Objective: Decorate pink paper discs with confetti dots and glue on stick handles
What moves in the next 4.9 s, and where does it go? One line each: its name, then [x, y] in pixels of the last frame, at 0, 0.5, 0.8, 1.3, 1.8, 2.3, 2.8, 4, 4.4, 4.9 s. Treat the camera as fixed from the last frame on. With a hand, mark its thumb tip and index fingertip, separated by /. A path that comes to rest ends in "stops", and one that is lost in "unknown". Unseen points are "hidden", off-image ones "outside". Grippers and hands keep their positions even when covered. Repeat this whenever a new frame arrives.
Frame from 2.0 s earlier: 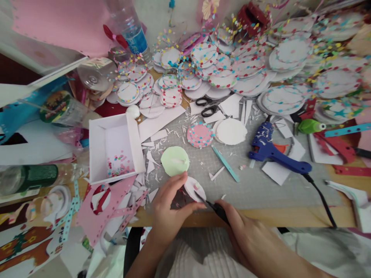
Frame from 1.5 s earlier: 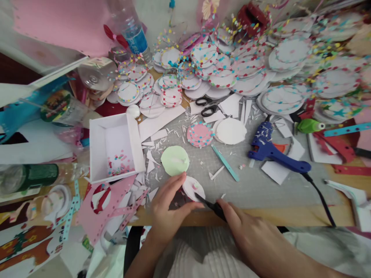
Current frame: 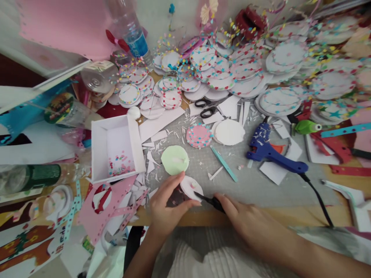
white foam disc craft piece with dotted pink base: [191, 189] [189, 192] [191, 196] [192, 198] [193, 200] [192, 199] [178, 148] [177, 153] [179, 153] [180, 155]
black utility knife: [217, 204] [223, 209] [225, 214] [225, 216] [228, 223] [233, 220] [209, 156] [211, 157] [211, 158] [210, 161]
left hand: [196, 200]/[185, 176] [208, 216]/[183, 168] [212, 214]/[189, 174] [211, 218]/[194, 178] [210, 231]/[195, 180] [212, 221]/[191, 177] [196, 169]/[180, 134] [195, 163]/[175, 136] [196, 163]/[184, 138] [195, 167]/[189, 143]
right hand: [243, 222]/[215, 198] [231, 220]/[215, 197] [233, 226]/[217, 201] [232, 227]/[215, 201] [237, 233]/[218, 207] [240, 230]/[220, 202] [216, 163]/[201, 147] [217, 161]/[204, 145] [216, 162]/[204, 146] [214, 164]/[202, 148]

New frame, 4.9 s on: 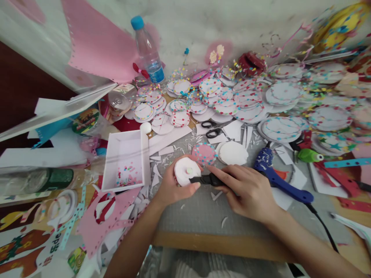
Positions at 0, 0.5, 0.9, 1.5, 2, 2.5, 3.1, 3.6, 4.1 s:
white foam disc craft piece with dotted pink base: [187, 171] [186, 174] [184, 172] [186, 176] [186, 179] [187, 176] [188, 181] stops
black utility knife: [215, 180] [216, 183] [216, 180] [218, 183] [218, 186] stops
left hand: [200, 185]/[195, 161] [204, 194]/[195, 163] [209, 196]/[185, 160] [207, 200]/[189, 164] [203, 201]/[191, 167] [208, 211]/[191, 164] [206, 222]/[193, 168] [208, 201]/[191, 166] [206, 198]/[193, 167]
right hand: [219, 183]/[208, 167] [220, 188]/[209, 170] [220, 187]/[211, 169] [220, 188]/[211, 171] [224, 191]/[217, 180] [221, 193]/[215, 181] [223, 193]/[214, 178] [220, 189]/[211, 174] [218, 192]/[211, 176]

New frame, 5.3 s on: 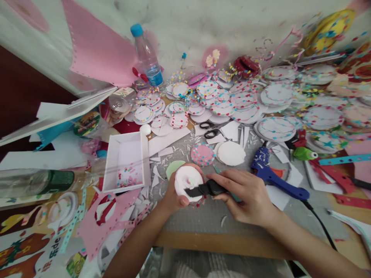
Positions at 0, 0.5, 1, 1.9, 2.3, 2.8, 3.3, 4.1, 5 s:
white foam disc craft piece with dotted pink base: [189, 183] [187, 179] [183, 176] [167, 182] [193, 203] [197, 206] [201, 200] [199, 197] [201, 201]
black utility knife: [213, 188] [214, 185] [216, 184] [217, 183] [251, 201] stops
left hand: [186, 206]/[200, 174] [205, 213]/[194, 164] [198, 200]/[185, 162] [160, 201]/[181, 176] [203, 248]/[197, 200] [211, 251]/[197, 201] [218, 227]/[200, 192] [211, 234]/[205, 190] [211, 229]/[209, 199]
right hand: [215, 193]/[208, 176] [216, 190]/[209, 174] [220, 188]/[214, 175] [213, 189]/[217, 181] [196, 227]/[205, 204] [201, 217]/[202, 217] [208, 208]/[207, 209] [204, 209]/[207, 204] [204, 204]/[213, 215]

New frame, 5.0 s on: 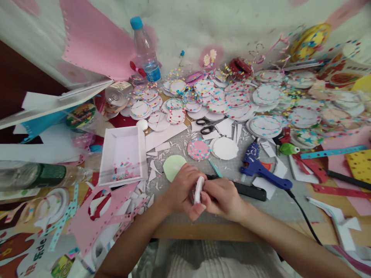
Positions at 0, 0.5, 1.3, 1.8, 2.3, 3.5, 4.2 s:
white foam disc craft piece with dotted pink base: [198, 190] [194, 185] [195, 177] [195, 180] [182, 176] [190, 197] [192, 201]
black utility knife: [242, 189] [242, 189] [242, 189] [242, 189] [229, 186] [236, 221] [230, 235]
left hand: [209, 213]/[205, 188] [204, 205]/[202, 180] [215, 206]/[197, 162] [211, 215]/[198, 166] [174, 183]/[193, 165] [205, 211]/[188, 182] [197, 211]/[188, 185]
right hand: [201, 193]/[209, 203] [200, 190]/[203, 190] [204, 182]/[204, 178] [208, 180]/[209, 179] [227, 189]/[231, 178] [237, 234]/[227, 209] [235, 245]/[220, 216]

